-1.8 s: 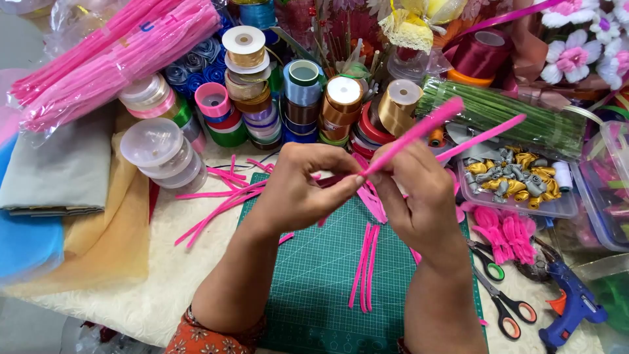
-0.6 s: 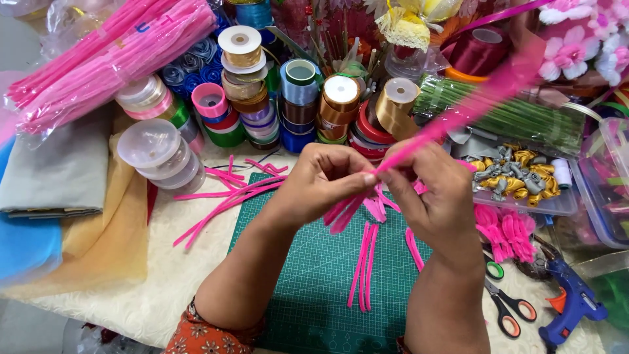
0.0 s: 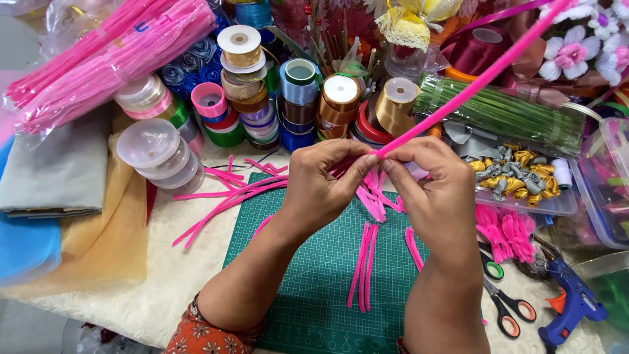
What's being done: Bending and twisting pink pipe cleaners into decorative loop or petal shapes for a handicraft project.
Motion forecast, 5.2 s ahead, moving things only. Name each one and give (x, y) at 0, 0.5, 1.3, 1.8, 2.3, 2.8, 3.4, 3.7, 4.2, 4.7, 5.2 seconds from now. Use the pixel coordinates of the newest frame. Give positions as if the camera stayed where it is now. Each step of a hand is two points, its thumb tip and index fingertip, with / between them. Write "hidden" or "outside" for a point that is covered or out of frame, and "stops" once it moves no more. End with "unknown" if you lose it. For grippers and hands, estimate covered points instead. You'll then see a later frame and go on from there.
pink pipe cleaner petal bundle: (371, 158) (339, 141) (384, 156) (381, 161) (352, 144) (347, 142) (339, 138) (336, 137) (333, 138) (334, 137) (324, 135)
left hand: (373, 152)/(379, 152) (338, 129)/(348, 143) (381, 162)/(379, 158) (386, 165)/(389, 159) (352, 138)/(353, 134) (348, 133)/(346, 131) (337, 121)/(334, 120) (331, 118)/(328, 118) (334, 117)/(328, 116) (332, 118)/(326, 116) (319, 115)/(310, 115)
right hand: (382, 159)/(380, 160) (386, 172)/(383, 177) (386, 142)/(395, 147) (443, 149)/(461, 132) (388, 140)/(396, 133) (360, 150)/(370, 135) (362, 149)/(376, 132) (354, 148)/(362, 139) (342, 151)/(350, 141) (359, 143)/(365, 134) (331, 158)/(344, 144)

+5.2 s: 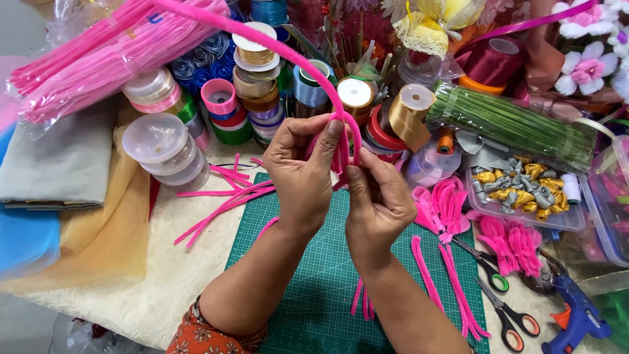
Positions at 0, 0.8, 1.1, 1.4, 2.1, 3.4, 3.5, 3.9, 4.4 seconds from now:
pink pipe cleaner petal bundle: (342, 141) (346, 136) (371, 131) (384, 127) (379, 124) (364, 130) (364, 133) (374, 131) (371, 132)
left hand: (340, 120)/(330, 119) (337, 125)/(330, 127) (357, 126)/(358, 114) (377, 145)/(372, 131) (391, 150)/(384, 138) (319, 112)/(325, 91) (317, 116)/(323, 98) (346, 132)/(340, 120) (355, 140)/(353, 126)
right hand: (348, 164)/(361, 150) (340, 162)/(353, 155) (366, 158)/(380, 147) (384, 154)/(398, 143) (382, 153)/(390, 146) (390, 154)/(397, 143) (393, 153)/(401, 143) (405, 152)/(410, 139) (397, 154)/(403, 144)

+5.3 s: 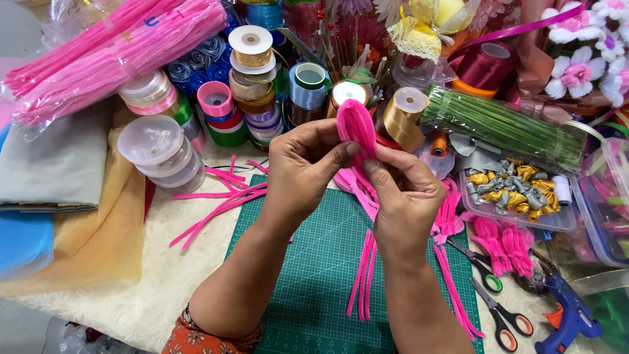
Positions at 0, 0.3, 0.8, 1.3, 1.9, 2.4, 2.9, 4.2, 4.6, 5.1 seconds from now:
pink pipe cleaner petal bundle: (357, 131) (352, 124) (353, 123) (348, 125) (345, 126) (347, 151) (347, 164) (356, 139) (353, 137) (343, 133)
left hand: (366, 142)/(357, 120) (364, 141)/(351, 116) (370, 148)/(356, 121) (368, 151)/(354, 122) (365, 148)/(352, 123) (337, 131)/(340, 129) (346, 154)/(351, 153) (338, 130)/(335, 128) (334, 124)/(335, 124) (325, 117)/(330, 117)
right hand: (361, 160)/(373, 146) (356, 159)/(363, 146) (354, 159)/(360, 151) (356, 157)/(364, 149) (357, 156)/(365, 151) (371, 158)/(374, 153) (365, 163)/(364, 161) (382, 152)/(385, 146) (378, 152)/(379, 150) (362, 153)/(364, 152)

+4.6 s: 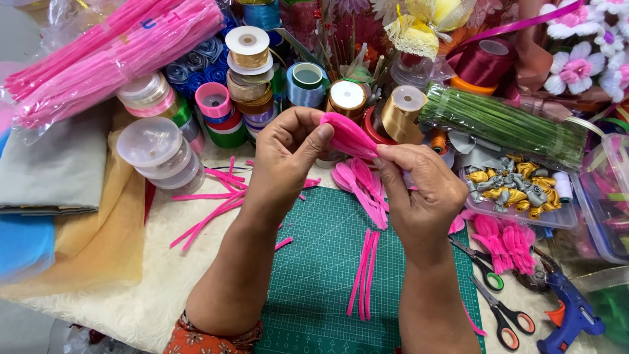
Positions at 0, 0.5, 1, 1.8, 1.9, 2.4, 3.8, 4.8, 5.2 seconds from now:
pink pipe cleaner petal bundle: (350, 137) (340, 133) (354, 122) (386, 165) (384, 166) (377, 162) (378, 159) (332, 111) (347, 121)
left hand: (330, 123)/(332, 124) (321, 117)/(326, 117) (379, 140)/(389, 143) (364, 177)/(376, 178) (362, 180)/(375, 180) (355, 174)/(368, 172) (359, 172)/(372, 174) (352, 130)/(361, 124) (367, 139)/(374, 131)
right hand: (375, 151)/(376, 149) (358, 152)/(361, 152) (366, 149)/(370, 145) (388, 151)/(385, 148) (390, 154)/(391, 151) (391, 150)/(391, 150) (405, 148)/(404, 154) (357, 159)/(371, 141) (357, 161)/(365, 151)

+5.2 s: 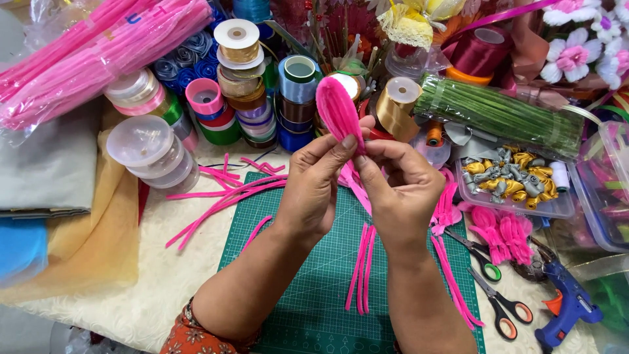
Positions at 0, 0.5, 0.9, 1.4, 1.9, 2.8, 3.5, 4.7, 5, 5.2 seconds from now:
pink pipe cleaner petal bundle: (339, 115) (347, 119) (360, 119) (345, 141) (343, 149) (344, 151) (349, 155) (327, 178) (327, 182) (328, 183)
left hand: (360, 133)/(367, 124) (362, 138)/(366, 124) (369, 140)/(375, 132) (341, 137)/(337, 98) (342, 141)/(346, 103) (343, 146)/(351, 129) (350, 155)/(349, 107) (340, 184)/(341, 192) (339, 184)/(345, 190) (340, 189)/(347, 195)
right hand: (351, 156)/(359, 145) (353, 151)/(347, 145) (361, 145)/(351, 150) (362, 165)/(353, 167) (355, 173)/(348, 172) (358, 175)/(349, 174) (363, 175)/(355, 175) (345, 176)/(339, 179) (342, 185)/(338, 177) (341, 184)/(338, 186)

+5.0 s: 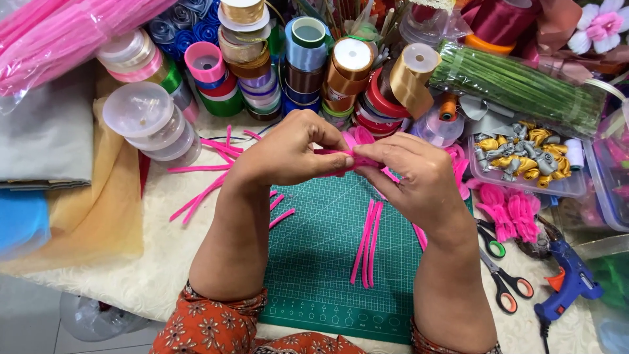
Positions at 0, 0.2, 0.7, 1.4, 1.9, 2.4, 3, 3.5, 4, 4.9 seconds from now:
pink pipe cleaner petal bundle: (339, 156) (340, 158) (345, 156) (374, 144) (374, 131) (385, 206) (383, 124) (382, 154) (396, 176) (385, 144)
left hand: (351, 159)/(356, 166) (352, 164)/(358, 171) (349, 161)/(358, 169) (365, 148)/(370, 149) (378, 130)/(389, 140) (375, 194)/(365, 211) (377, 131)/(379, 133) (394, 141)/(407, 153) (413, 172)/(415, 188) (394, 150)/(397, 153)
right hand: (355, 160)/(351, 152) (355, 159)/(352, 161) (358, 152)/(358, 157) (390, 128)/(395, 135) (391, 134)/(391, 142) (382, 197)/(385, 199) (383, 126)/(382, 135) (395, 142)/(393, 127) (407, 165)/(407, 159) (400, 135)/(396, 136)

